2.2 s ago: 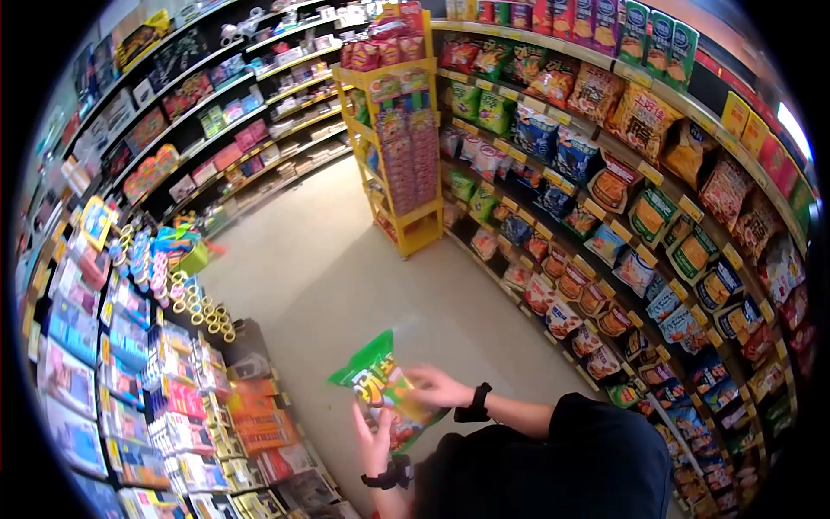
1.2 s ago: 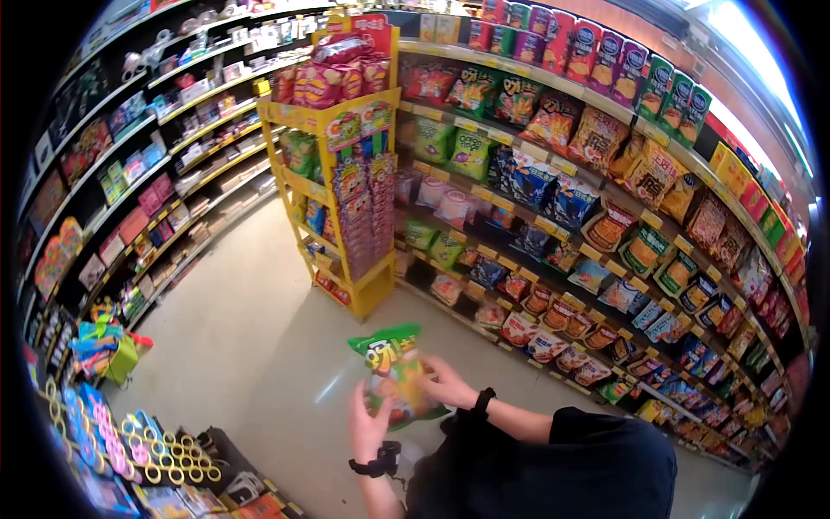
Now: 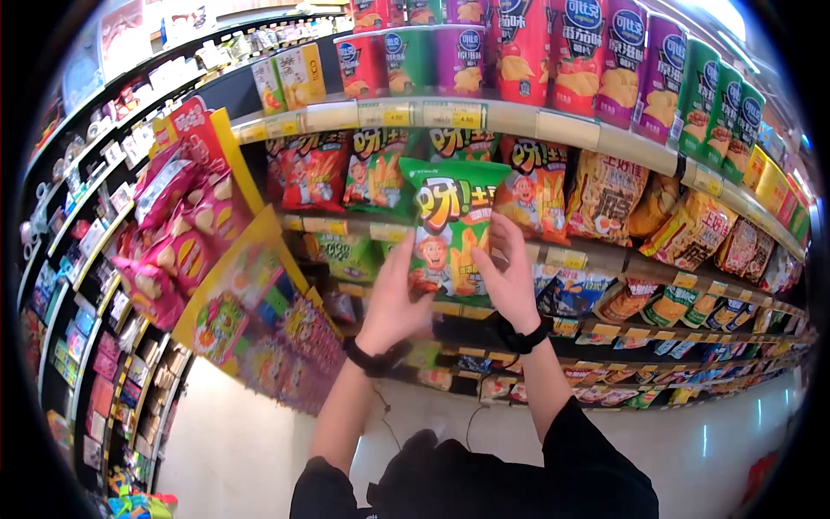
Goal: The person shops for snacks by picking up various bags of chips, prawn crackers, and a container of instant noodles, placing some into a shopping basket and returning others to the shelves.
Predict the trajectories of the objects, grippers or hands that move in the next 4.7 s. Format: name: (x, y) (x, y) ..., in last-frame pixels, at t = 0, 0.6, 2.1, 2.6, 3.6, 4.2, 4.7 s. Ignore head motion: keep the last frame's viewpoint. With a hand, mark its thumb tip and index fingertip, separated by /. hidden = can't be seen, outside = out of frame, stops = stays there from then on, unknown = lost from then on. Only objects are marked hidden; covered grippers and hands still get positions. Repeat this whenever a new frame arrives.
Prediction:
green potato sticks bag: (453, 230) (451, 172) hidden hidden hidden hidden hidden
left hand: (429, 289)/(413, 228) (423, 204)/(420, 161) (613, 479)/(619, 481) (634, 514)/(636, 516) outside unknown
right hand: (475, 250)/(491, 214) (467, 203)/(483, 162) (556, 503)/(562, 503) outside outside unknown

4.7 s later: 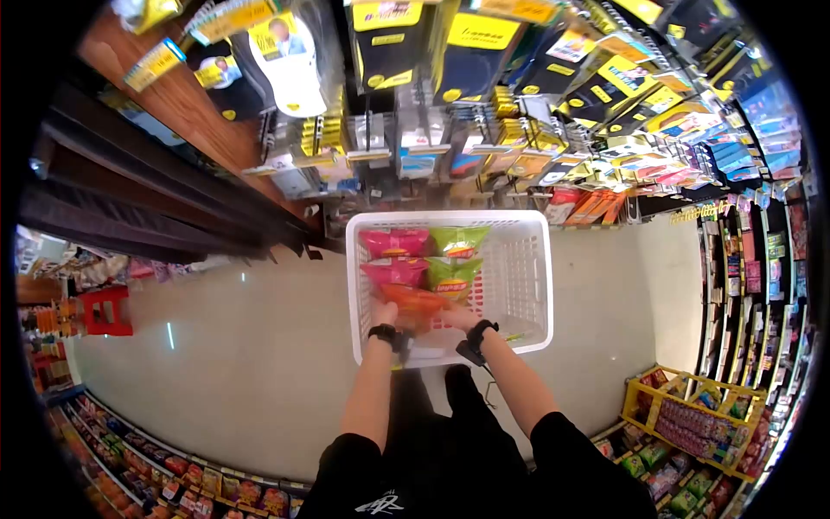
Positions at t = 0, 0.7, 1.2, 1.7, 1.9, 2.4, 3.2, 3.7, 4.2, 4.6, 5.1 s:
orange Lay's chip bag: (416, 306) (484, 333) (521, 516) outside outside outside outside stops
left hand: (389, 303)/(388, 291) (460, 347)/(461, 324) (516, 498)/(527, 471) outside outside outside outside outside outside outside (409, 486)/(405, 475)
right hand: (433, 311)/(429, 301) (497, 348)/(507, 319) outside outside outside outside outside outside outside (483, 464)/(466, 457) (477, 437)/(472, 427)

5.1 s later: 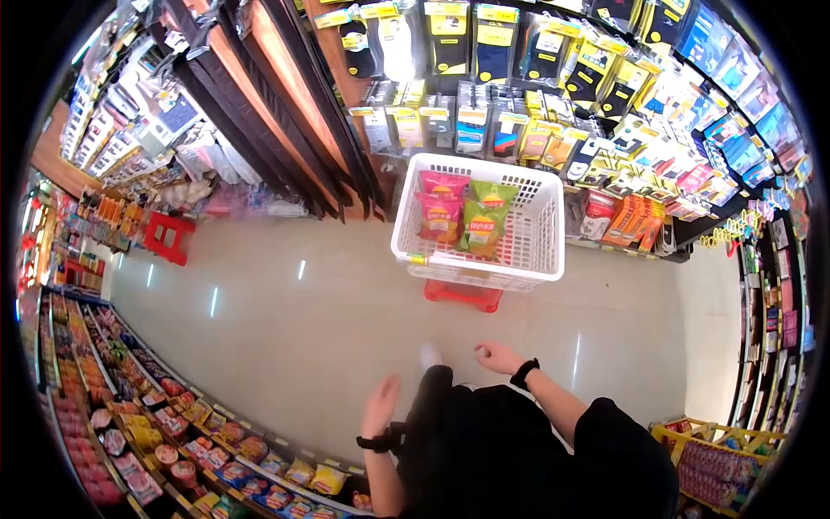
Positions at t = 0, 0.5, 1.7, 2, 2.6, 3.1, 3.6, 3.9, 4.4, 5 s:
green Lay's chip bag: (481, 228) (481, 228) (509, 195) (498, 220) (524, 338) (563, 466) (544, 515) (562, 510) (544, 497) (442, 518)
left hand: (394, 381)/(395, 373) (426, 257)/(429, 261) (486, 215)/(490, 189) (473, 235)/(480, 202) (519, 311)/(527, 311) (565, 447)/(571, 434) (563, 503)/(559, 495) (579, 497)/(570, 488) (562, 482)/(544, 480) (470, 512)/(460, 507)
right hand: (478, 356)/(476, 347) (494, 261)/(497, 253) (511, 216)/(513, 221) (509, 241)/(513, 247) (537, 357)/(536, 355) (558, 487)/(560, 476) outside/(529, 517) outside (531, 509)/(514, 507) outside

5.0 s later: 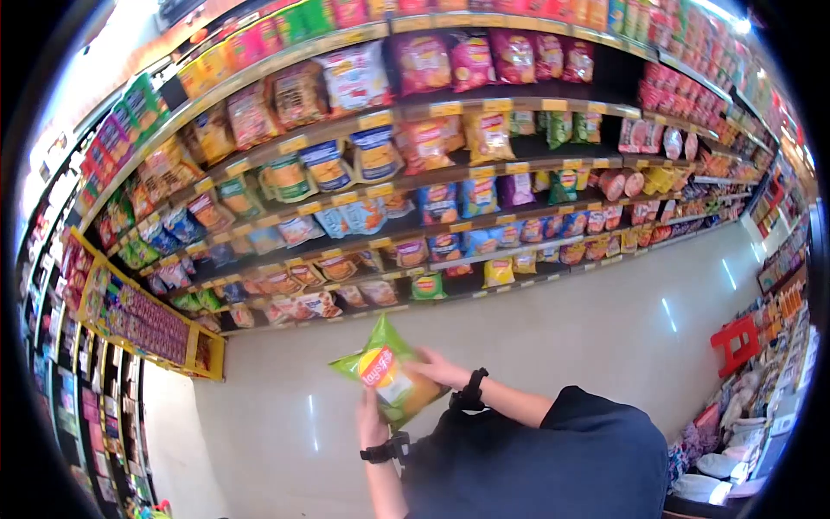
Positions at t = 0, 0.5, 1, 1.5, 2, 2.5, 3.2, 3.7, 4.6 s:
green Lay's chip bag: (389, 372) (524, 320) (543, 250) (547, 171) (541, 131) (539, 131) (536, 131) hidden hidden
left hand: (367, 384)/(377, 376) (504, 319)/(508, 314) (527, 247)/(531, 252) (533, 186)/(523, 176) (522, 137)/(515, 135) (513, 142)/(506, 141) (509, 209)/(506, 209) (480, 410)/(473, 405) outside
right hand: (407, 359)/(410, 347) (538, 318)/(535, 312) (559, 255)/(560, 258) (563, 183)/(566, 181) (548, 132)/(549, 130) (539, 135)/(536, 135) (531, 197)/(526, 194) (500, 357)/(489, 363) (388, 487)/(383, 490)

